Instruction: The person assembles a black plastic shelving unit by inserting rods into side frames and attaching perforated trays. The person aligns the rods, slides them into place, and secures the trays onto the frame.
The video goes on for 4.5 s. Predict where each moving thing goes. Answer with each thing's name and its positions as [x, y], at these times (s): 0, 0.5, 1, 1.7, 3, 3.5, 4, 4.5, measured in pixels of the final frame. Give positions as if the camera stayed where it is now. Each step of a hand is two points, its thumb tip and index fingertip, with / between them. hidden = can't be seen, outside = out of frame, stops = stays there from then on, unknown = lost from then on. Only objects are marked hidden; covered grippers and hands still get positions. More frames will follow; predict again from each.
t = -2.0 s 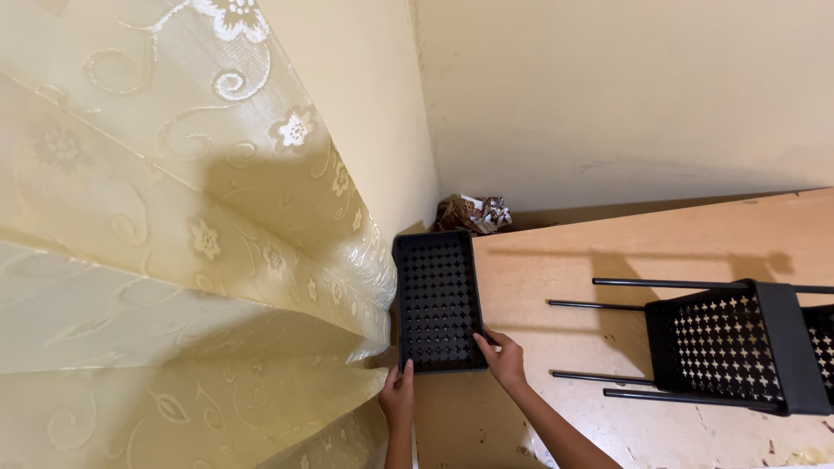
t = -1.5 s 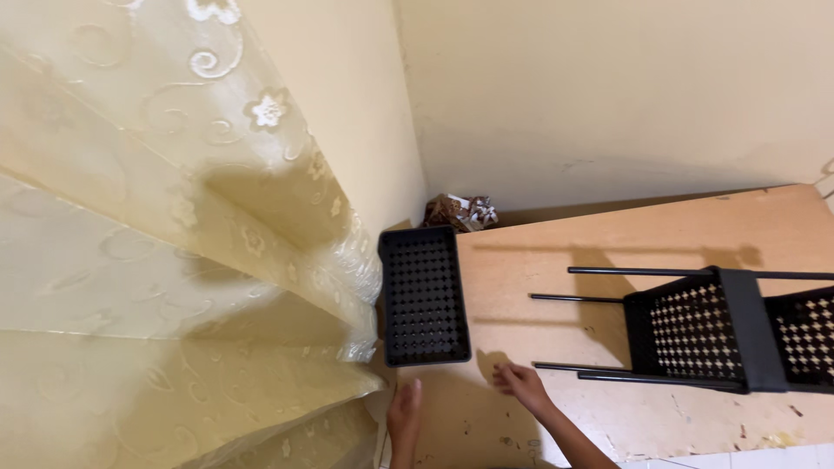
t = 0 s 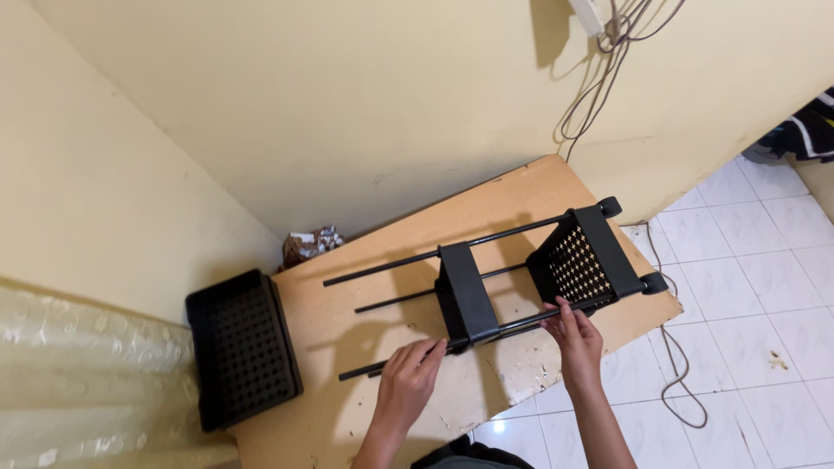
black wheeled shelving unit: [502, 284] [519, 271] [549, 251] [559, 238] stops
black rod: [401, 361] [427, 339] [472, 323] [481, 312] [484, 315] stops
left hand: [439, 356]/[441, 340] [464, 334]/[467, 318] [513, 310]/[511, 297] [517, 305]/[510, 286] [531, 298]/[511, 315] [502, 317]/[485, 304] [498, 322]/[489, 317] [496, 309]/[498, 334]
right hand: [567, 307]/[556, 298] [590, 290]/[582, 282] [626, 261]/[617, 257] [569, 250]/[573, 242] [544, 245]/[554, 209] stops

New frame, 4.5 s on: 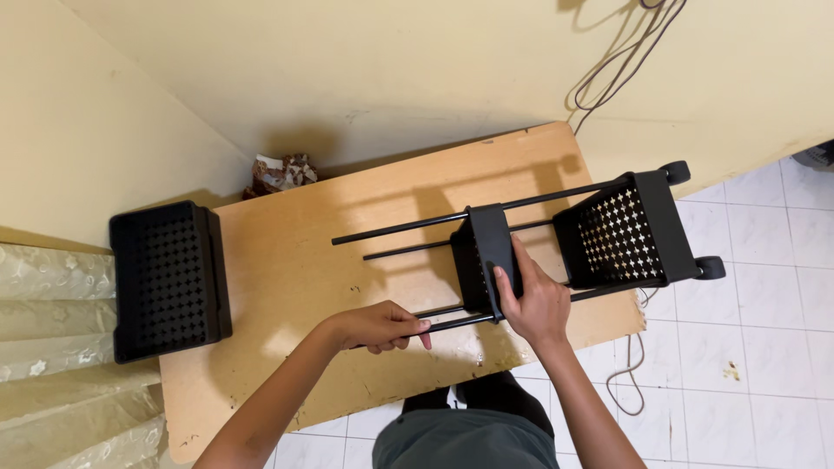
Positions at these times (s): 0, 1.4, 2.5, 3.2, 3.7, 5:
left hand: [428, 325]/[425, 350] [452, 321]/[458, 332] [450, 322]/[435, 314] [452, 330]/[433, 340] [449, 320]/[427, 344] [452, 323]/[450, 334]

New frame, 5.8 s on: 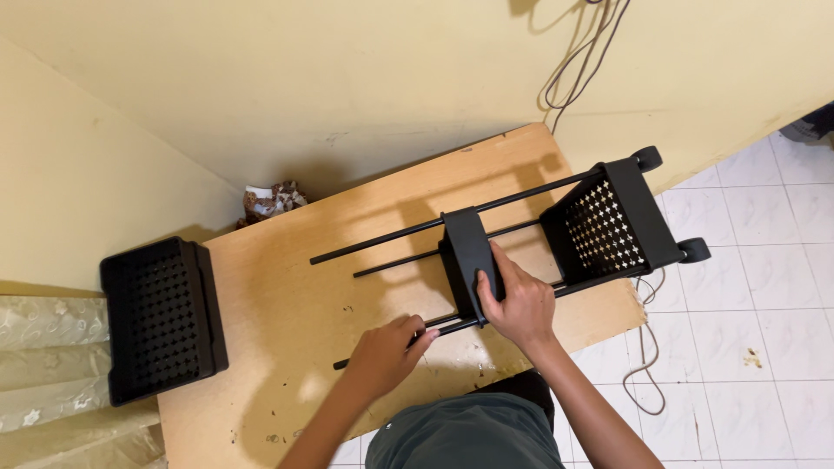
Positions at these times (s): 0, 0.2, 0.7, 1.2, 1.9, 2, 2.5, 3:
left hand: [433, 337]/[416, 341] [427, 345]/[414, 334] [421, 348]/[419, 330] [418, 333]/[406, 358] [430, 338]/[419, 332] [435, 343]/[423, 327] [431, 340]/[431, 317] [433, 324]/[430, 358]

